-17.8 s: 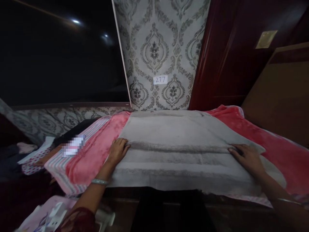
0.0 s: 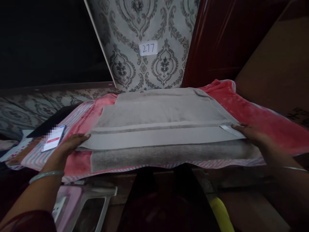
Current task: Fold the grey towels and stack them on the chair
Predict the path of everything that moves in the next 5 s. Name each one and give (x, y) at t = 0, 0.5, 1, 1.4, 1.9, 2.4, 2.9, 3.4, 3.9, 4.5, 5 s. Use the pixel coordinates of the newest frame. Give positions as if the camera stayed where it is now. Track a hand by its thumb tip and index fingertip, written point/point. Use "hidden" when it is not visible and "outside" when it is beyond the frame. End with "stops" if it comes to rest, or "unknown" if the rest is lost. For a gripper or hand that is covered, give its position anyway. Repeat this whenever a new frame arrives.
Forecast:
grey towel: (164, 126) (165, 126) (166, 126) (158, 125) stops

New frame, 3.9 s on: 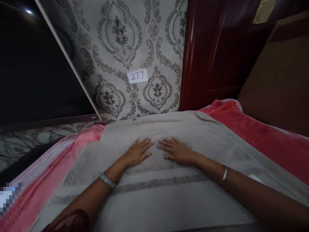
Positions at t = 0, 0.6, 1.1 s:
left hand: (152, 154)/(155, 143) (135, 138)/(136, 133) (91, 150)/(90, 147)
right hand: (164, 155)/(157, 145) (180, 131)/(177, 126) (223, 133)/(225, 128)

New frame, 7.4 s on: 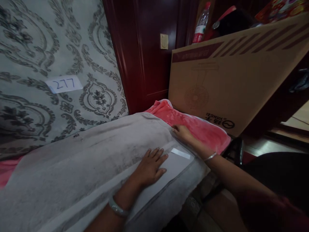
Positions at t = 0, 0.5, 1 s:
right hand: (173, 130)/(171, 128) (155, 123)/(153, 119) (156, 121)/(153, 120)

